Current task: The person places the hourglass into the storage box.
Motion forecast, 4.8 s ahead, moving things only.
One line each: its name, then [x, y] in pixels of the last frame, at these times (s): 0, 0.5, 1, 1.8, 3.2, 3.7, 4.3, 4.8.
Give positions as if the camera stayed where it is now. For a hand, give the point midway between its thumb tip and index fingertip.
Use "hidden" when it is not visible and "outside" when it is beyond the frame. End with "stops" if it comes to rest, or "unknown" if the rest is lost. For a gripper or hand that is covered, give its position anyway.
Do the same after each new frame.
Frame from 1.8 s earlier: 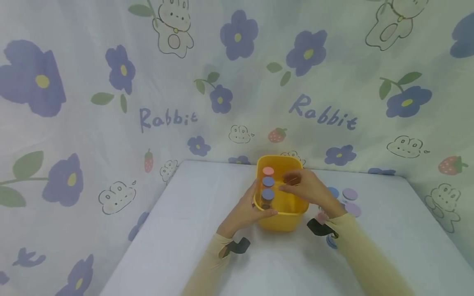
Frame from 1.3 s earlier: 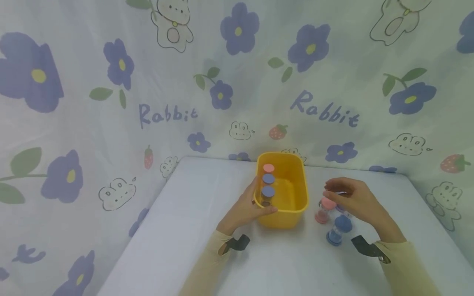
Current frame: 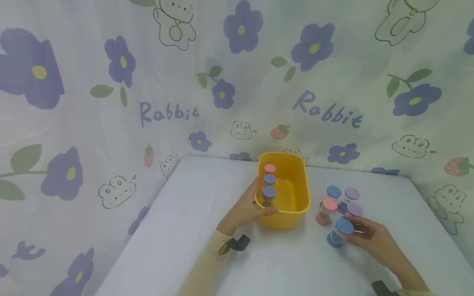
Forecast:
blue hourglass: [340, 233] [338, 232] [339, 221] [326, 184] [291, 159] [285, 167] [282, 175] [282, 176]
right hand: [337, 228] [338, 227] [340, 214] [326, 174] [284, 149] [278, 161] [278, 169] [275, 171]

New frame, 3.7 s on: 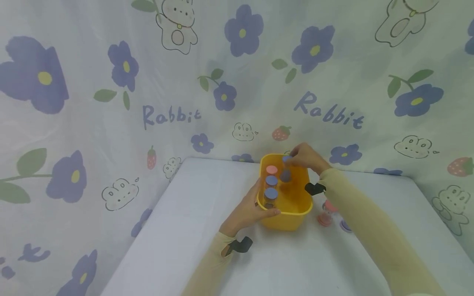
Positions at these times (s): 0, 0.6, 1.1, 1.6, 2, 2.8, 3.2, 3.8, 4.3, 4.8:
blue hourglass: [287, 169] [284, 176] stops
right hand: [280, 162] [279, 170] [277, 172] [277, 173] [277, 173] [285, 160] [318, 167] [359, 184] [358, 192] [353, 196]

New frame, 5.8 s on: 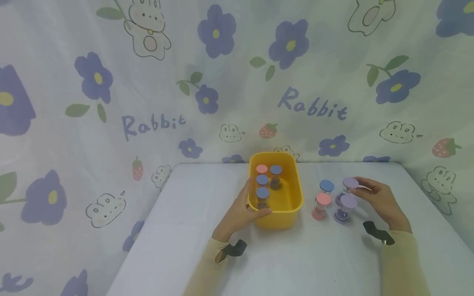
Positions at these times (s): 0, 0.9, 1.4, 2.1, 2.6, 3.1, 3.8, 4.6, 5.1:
purple hourglass: [346, 191] [358, 181] [347, 176] [306, 166] [291, 164] [277, 169] [273, 177] [276, 186] [276, 188]
right hand: [347, 186] [359, 174] [349, 168] [306, 157] [287, 157] [273, 161] [268, 171] [269, 183] [268, 188]

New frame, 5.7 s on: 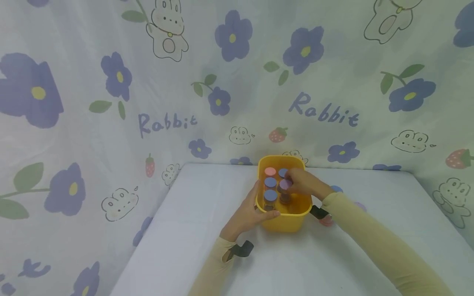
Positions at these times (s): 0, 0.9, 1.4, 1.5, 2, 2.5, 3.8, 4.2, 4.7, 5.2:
purple hourglass: [358, 208] [358, 208] [358, 208] [358, 208] [358, 208] [358, 208] [360, 206] [364, 199] [371, 189] [359, 186]
right hand: [278, 189] [277, 188] [285, 175] [291, 172] [326, 175] [350, 181] [350, 208] [354, 198] [360, 186] [353, 177]

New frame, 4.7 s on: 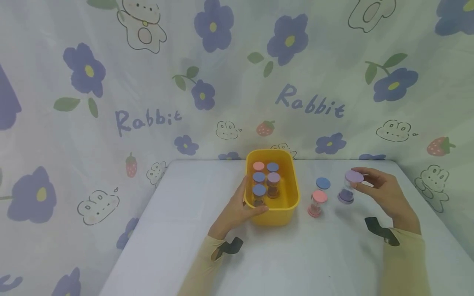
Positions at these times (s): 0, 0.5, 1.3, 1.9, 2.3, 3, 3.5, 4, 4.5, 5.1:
purple hourglass: [350, 187] [338, 181] [295, 174] [275, 185] [272, 189] [274, 197] stops
right hand: [346, 179] [338, 170] [295, 161] [271, 176] [267, 182] [266, 194] [265, 198] stops

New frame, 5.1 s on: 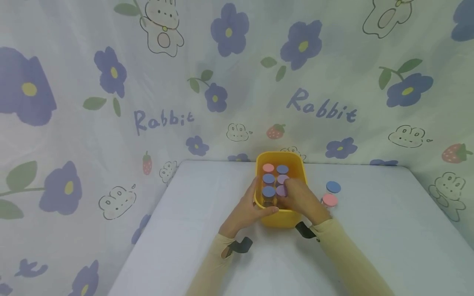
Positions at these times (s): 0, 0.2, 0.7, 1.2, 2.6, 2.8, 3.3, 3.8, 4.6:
blue hourglass: [331, 192] [331, 192] [331, 192] [331, 192] [330, 193] [330, 193] [331, 190] [340, 179] [317, 181]
right hand: [272, 196] [272, 196] [282, 182] [318, 175] [327, 189] [326, 190] [328, 185] [337, 172] [315, 172]

